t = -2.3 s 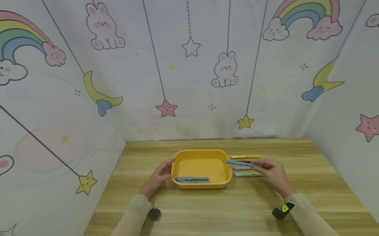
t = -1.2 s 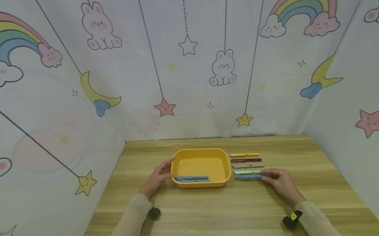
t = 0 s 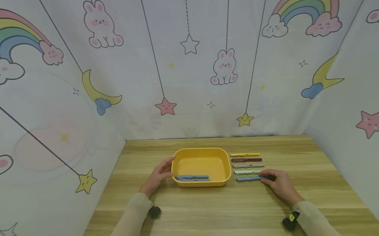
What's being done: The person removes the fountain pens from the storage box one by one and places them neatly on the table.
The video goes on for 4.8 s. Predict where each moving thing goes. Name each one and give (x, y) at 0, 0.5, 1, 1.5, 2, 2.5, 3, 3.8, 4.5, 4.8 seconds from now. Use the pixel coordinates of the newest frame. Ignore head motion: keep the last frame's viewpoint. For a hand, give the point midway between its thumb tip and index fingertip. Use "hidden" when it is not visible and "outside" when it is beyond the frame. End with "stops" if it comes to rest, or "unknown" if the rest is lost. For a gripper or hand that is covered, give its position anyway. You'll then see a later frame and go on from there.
right hand: (255, 176) (255, 176) (255, 176) (255, 176) (252, 166) (234, 159) (213, 156) (197, 163) (193, 172) (194, 174)

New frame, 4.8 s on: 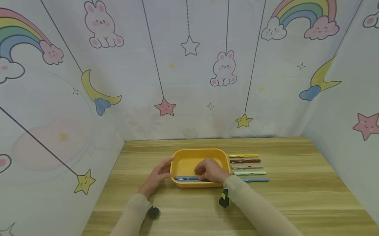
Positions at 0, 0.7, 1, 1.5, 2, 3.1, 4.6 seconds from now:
blue fountain pen: (191, 178) (192, 175) (193, 174) (195, 169) (199, 164) (220, 162) (252, 175)
right hand: (193, 174) (194, 174) (195, 172) (196, 165) (201, 162) (224, 161) (258, 173)

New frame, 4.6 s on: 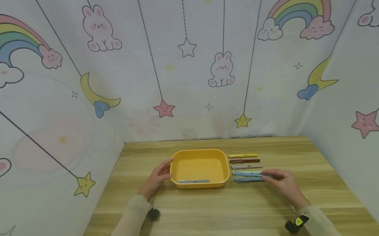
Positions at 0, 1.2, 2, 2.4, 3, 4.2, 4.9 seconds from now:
blue fountain pen: (251, 174) (253, 187) (253, 187) (253, 187) (253, 187) (256, 186) (256, 186)
right hand: (257, 173) (256, 184) (255, 185) (255, 184) (255, 183) (226, 162) (205, 161)

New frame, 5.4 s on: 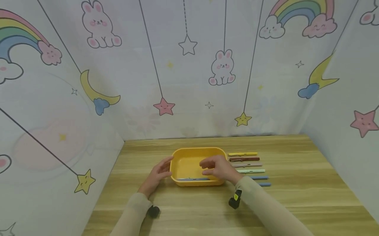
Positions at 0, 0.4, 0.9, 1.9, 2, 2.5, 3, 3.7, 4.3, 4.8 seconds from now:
light blue fountain pen: (194, 180) (194, 180) (194, 180) (194, 179) (194, 179) (193, 176) (193, 170) (196, 162) (199, 159) (201, 162)
right hand: (197, 167) (195, 174) (196, 175) (197, 175) (196, 175) (196, 172) (197, 168) (198, 163) (201, 160) (204, 160)

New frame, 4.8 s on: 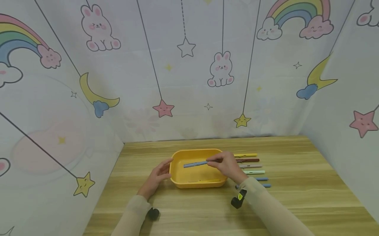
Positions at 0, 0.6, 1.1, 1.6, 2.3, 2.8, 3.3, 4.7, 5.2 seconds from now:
light blue fountain pen: (200, 163) (206, 162) (213, 160) (228, 164) (248, 174) (253, 186) (255, 193) stops
right hand: (203, 162) (209, 161) (217, 159) (232, 163) (253, 174) (259, 184) (259, 191) stops

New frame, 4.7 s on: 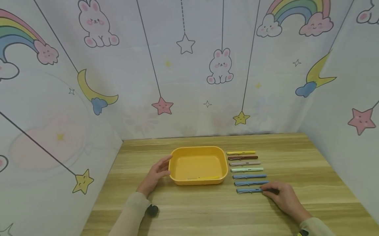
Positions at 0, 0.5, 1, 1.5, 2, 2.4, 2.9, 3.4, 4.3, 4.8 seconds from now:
right hand: (257, 190) (257, 190) (258, 182) (252, 166) (233, 157) (216, 156) (199, 160) (194, 170) (201, 175) (201, 174)

